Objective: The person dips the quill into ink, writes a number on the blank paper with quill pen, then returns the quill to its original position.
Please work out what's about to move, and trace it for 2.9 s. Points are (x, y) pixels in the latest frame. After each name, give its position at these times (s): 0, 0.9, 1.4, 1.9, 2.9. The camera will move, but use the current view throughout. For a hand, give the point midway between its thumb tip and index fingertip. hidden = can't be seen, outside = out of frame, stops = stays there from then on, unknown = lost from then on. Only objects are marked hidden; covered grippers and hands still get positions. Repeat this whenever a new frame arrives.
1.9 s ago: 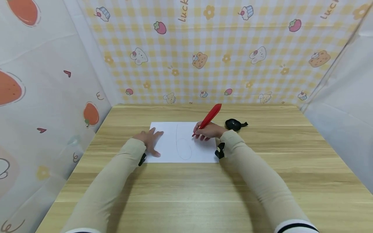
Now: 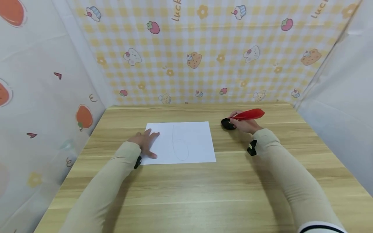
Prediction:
red feather quill pen: (247, 115) (250, 124) (244, 136) (244, 140) (244, 141)
right hand: (229, 119) (240, 121) (242, 124) (241, 124) (240, 128)

